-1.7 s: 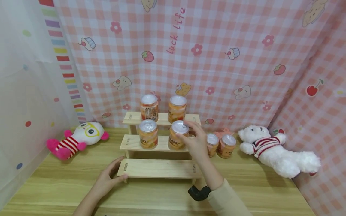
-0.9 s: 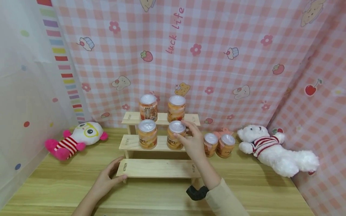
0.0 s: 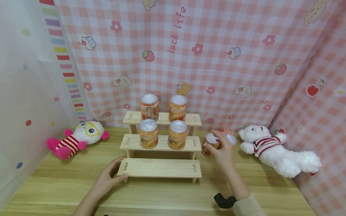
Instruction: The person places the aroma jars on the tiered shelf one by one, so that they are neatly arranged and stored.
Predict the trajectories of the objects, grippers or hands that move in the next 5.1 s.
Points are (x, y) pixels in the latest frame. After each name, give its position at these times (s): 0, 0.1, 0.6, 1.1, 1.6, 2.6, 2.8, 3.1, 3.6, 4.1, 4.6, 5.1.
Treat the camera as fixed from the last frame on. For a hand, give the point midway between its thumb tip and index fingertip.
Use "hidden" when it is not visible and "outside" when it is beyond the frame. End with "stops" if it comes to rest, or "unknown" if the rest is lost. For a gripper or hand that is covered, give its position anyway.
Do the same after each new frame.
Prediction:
orange aroma jar with silver lid: (230, 142) (230, 142) (230, 142) (227, 146) (227, 146) (229, 148) (229, 149) (230, 150) (222, 154) (206, 158) (184, 161) (163, 162)
right hand: (205, 135) (209, 136) (221, 136) (223, 135) (224, 135) (225, 138) (226, 138) (226, 141) (218, 145) (201, 150) (180, 154) (159, 154)

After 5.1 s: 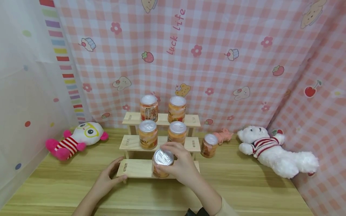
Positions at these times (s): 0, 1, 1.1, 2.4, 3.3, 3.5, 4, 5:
orange aroma jar with silver lid: (163, 163) (147, 162) stops
right hand: (158, 155) (142, 154) (142, 153) (174, 153) (209, 144) (210, 141) stops

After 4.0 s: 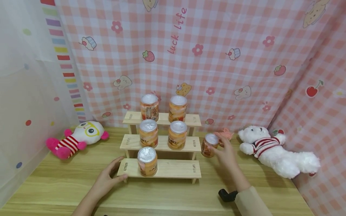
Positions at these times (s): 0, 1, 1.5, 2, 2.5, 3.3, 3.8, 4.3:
orange aroma jar with silver lid: (210, 145) (211, 148) (214, 151) (214, 155) (203, 159) (181, 163) (177, 162) (177, 162)
right hand: (209, 138) (208, 140) (212, 144) (212, 148) (202, 152) (179, 155) (175, 155) (175, 154)

